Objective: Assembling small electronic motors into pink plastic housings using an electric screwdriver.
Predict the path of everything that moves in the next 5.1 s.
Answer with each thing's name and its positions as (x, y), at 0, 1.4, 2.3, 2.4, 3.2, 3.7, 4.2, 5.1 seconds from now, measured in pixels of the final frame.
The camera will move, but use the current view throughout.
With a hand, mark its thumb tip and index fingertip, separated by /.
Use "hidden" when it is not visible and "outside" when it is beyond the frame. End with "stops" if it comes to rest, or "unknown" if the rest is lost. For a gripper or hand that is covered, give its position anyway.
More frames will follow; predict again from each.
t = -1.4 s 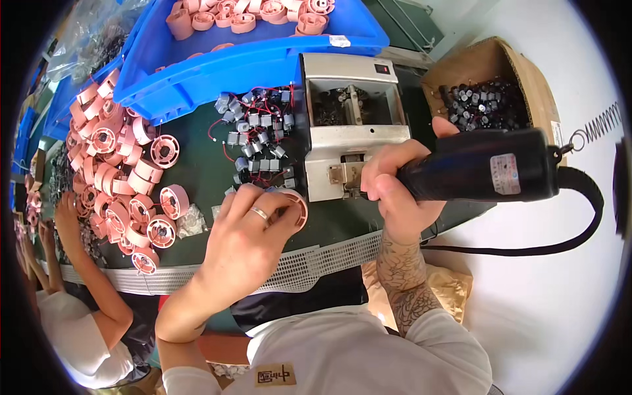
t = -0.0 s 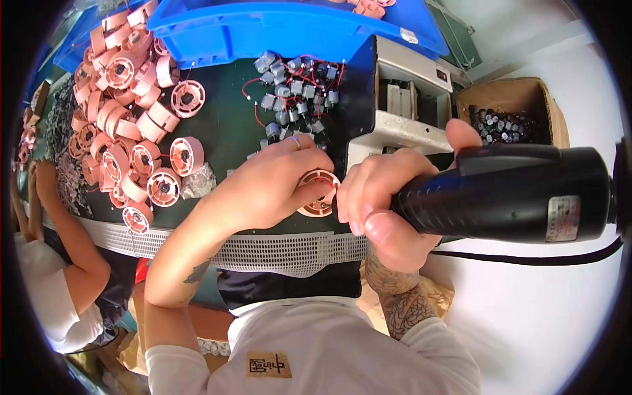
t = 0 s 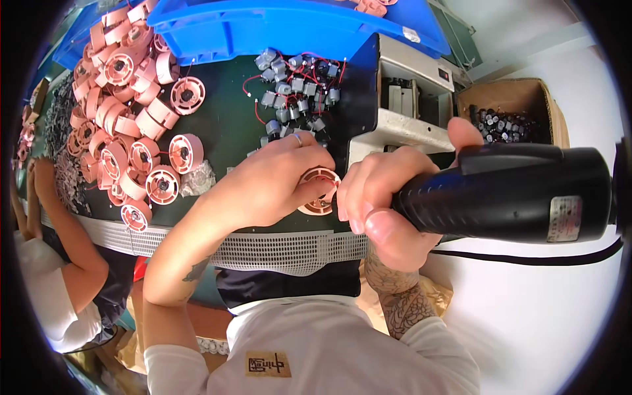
black electric screwdriver: (499, 195) (449, 194) (491, 186) (490, 184) (487, 187) (496, 180) (491, 178) (496, 176)
pink plastic housing: (318, 191) (320, 198) (64, 98) hidden hidden hidden hidden hidden
pink plastic housing: hidden hidden hidden hidden hidden outside (326, 192) (337, 196)
left hand: (325, 188)/(326, 171) (325, 184)/(330, 173) (67, 84)/(66, 90) (65, 81)/(64, 86) outside outside (341, 207)/(317, 155) (268, 89)/(255, 88)
right hand: (373, 223)/(438, 135) (353, 204)/(425, 118) (432, 200)/(477, 129) (427, 203)/(475, 132) (410, 213)/(455, 133) (422, 203)/(463, 129) (418, 205)/(452, 124) (413, 208)/(452, 125)

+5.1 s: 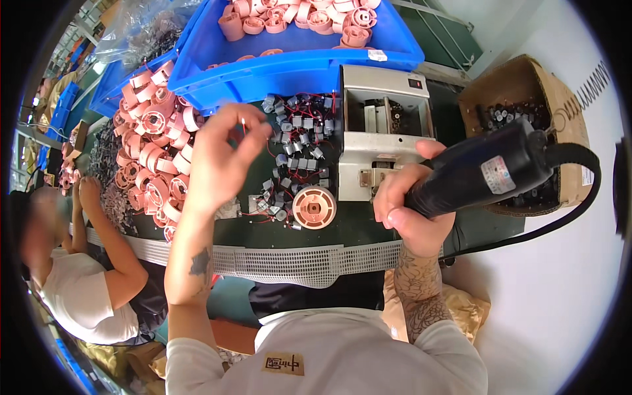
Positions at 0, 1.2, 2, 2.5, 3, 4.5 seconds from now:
black electric screwdriver: (472, 171) hidden (402, 191) (391, 203) (389, 216) (453, 205)
small motor with red wires: (240, 133) (301, 198) (320, 211) (323, 212) (324, 213) hidden
left hand: (265, 129)/(255, 130) (313, 205)/(315, 185) (321, 207)/(323, 192) (325, 210)/(326, 194) (327, 209)/(327, 194) (224, 61)/(221, 46)

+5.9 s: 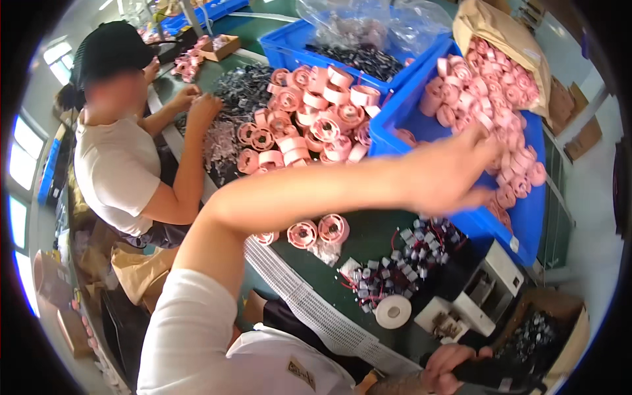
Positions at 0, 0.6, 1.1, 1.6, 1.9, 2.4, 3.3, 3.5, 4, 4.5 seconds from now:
black electric screwdriver: (489, 373) (485, 369) (496, 377) (510, 375) (506, 377) (501, 365) (506, 360) (503, 362) (513, 356) (507, 379)
small motor with red wires: hidden hidden hidden hidden hidden hidden (377, 245) (401, 264) (383, 268) (374, 295)
left hand: (476, 191)/(492, 151) (399, 330)/(404, 296) (393, 322)/(406, 290) (362, 331)/(379, 296) (351, 262)/(364, 256) (375, 267)/(381, 266) (386, 253)/(390, 249) (413, 274)/(414, 267) (404, 277)/(410, 274) (393, 302)/(403, 283)
right hand: (442, 379)/(493, 343) (432, 373)/(489, 328) (445, 389)/(512, 325) (459, 387)/(534, 320) (457, 381)/(531, 327) (471, 379)/(524, 319) (477, 377)/(526, 315) (476, 375)/(524, 320) (480, 359)/(529, 318) (475, 359)/(525, 332)

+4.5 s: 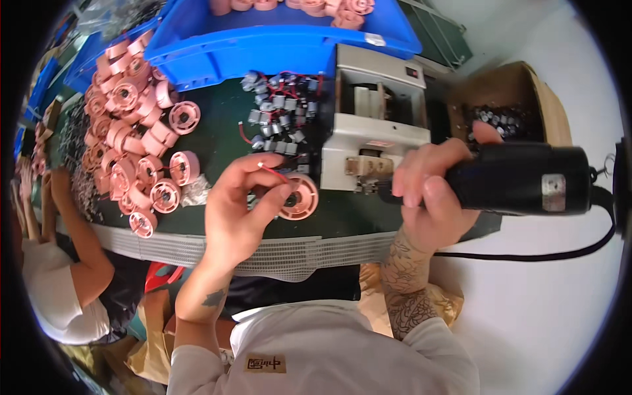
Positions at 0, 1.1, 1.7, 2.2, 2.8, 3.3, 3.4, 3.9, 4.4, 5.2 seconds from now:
black electric screwdriver: (509, 180) (480, 170) (456, 163) (433, 176) (436, 175) (448, 148) (448, 153) (407, 172) (471, 169) (482, 143)
pink plastic housing: (296, 197) (297, 196) (298, 195) (307, 195) (310, 200) (297, 200) (299, 200) (305, 199) (297, 196) hidden
small motor with red wires: (257, 196) (296, 195) (298, 195) hidden hidden hidden hidden hidden hidden hidden
left hand: (285, 188)/(278, 161) (292, 192)/(283, 146) (298, 193)/(288, 145) (304, 189)/(302, 149) (307, 193)/(315, 183) (296, 190)/(304, 180) (297, 191)/(306, 181) (306, 192)/(313, 185) (311, 215)/(306, 180) (177, 214)/(119, 201)
right hand: (430, 180)/(475, 107) (394, 197)/(431, 114) (336, 196)/(380, 96) (333, 204)/(372, 108) (334, 200)/(374, 106) (324, 183)/(356, 89) (326, 183)/(360, 91) (316, 193)/(343, 112) (388, 191)/(423, 96) (432, 189)/(433, 88)

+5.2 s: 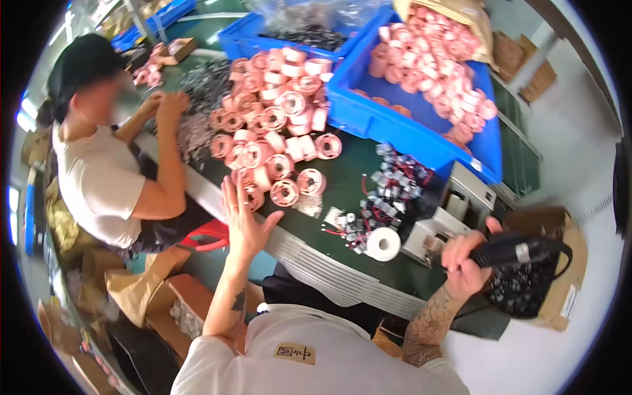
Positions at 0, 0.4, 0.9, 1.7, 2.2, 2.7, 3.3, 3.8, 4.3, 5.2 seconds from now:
black electric screwdriver: (504, 251) (549, 238) (543, 230) (538, 233) (544, 251) (544, 253) (539, 251) (539, 254) (531, 259) (497, 266)
pink plastic housing: hidden hidden hidden (381, 36) (378, 249) (375, 249) (375, 241) (375, 241) (377, 242) (372, 240)
small motor with red wires: hidden hidden hidden hidden hidden hidden (356, 197) (373, 189) (383, 245) (378, 241)
left hand: (276, 210)/(238, 172) (273, 202)/(240, 165) (368, 65)/(367, 56) (389, 64)/(386, 47) (380, 266)/(382, 233) (381, 262)/(376, 234) (364, 208)/(352, 195) (369, 197)/(371, 179) (377, 252)/(391, 244) (380, 238)/(386, 213)
right hand: (468, 266)/(491, 212) (560, 276)/(544, 188) (561, 268)/(540, 189) (562, 263)/(546, 192) (564, 297)/(562, 192) (562, 310)/(558, 199) (561, 306)/(555, 194) (564, 316)/(557, 193) (548, 310)/(537, 210) (499, 301)/(490, 225)

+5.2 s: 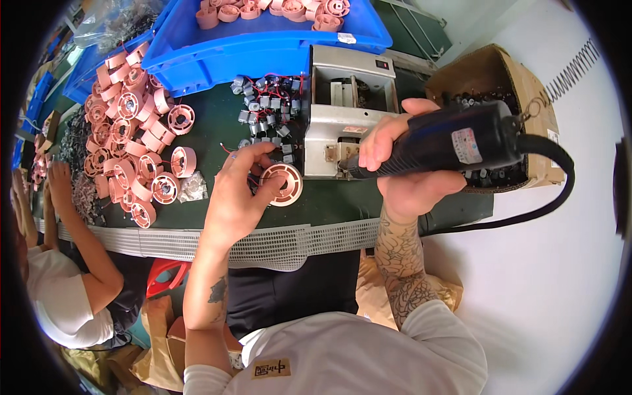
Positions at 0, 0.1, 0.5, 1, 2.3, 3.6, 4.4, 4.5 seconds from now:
black electric screwdriver: (441, 141) (436, 144) (434, 149) (367, 130) (407, 134) (404, 131) (396, 133) (401, 127)
pink plastic housing: (281, 185) (280, 186) (288, 184) (292, 183) (286, 183) (113, 180) hidden hidden
left hand: (280, 179)/(272, 148) (276, 179)/(265, 145) (278, 182)/(260, 145) (283, 181)/(278, 167) (278, 187)/(256, 145) (143, 183)/(113, 174) (165, 193)/(122, 187) (165, 195)/(123, 188)
right hand: (472, 191)/(402, 93) (467, 195)/(396, 95) (497, 223)/(381, 82) (452, 193)/(306, 79) (486, 206)/(358, 69) (462, 148)/(382, 82) (469, 150)/(360, 84) (481, 135)/(357, 73)

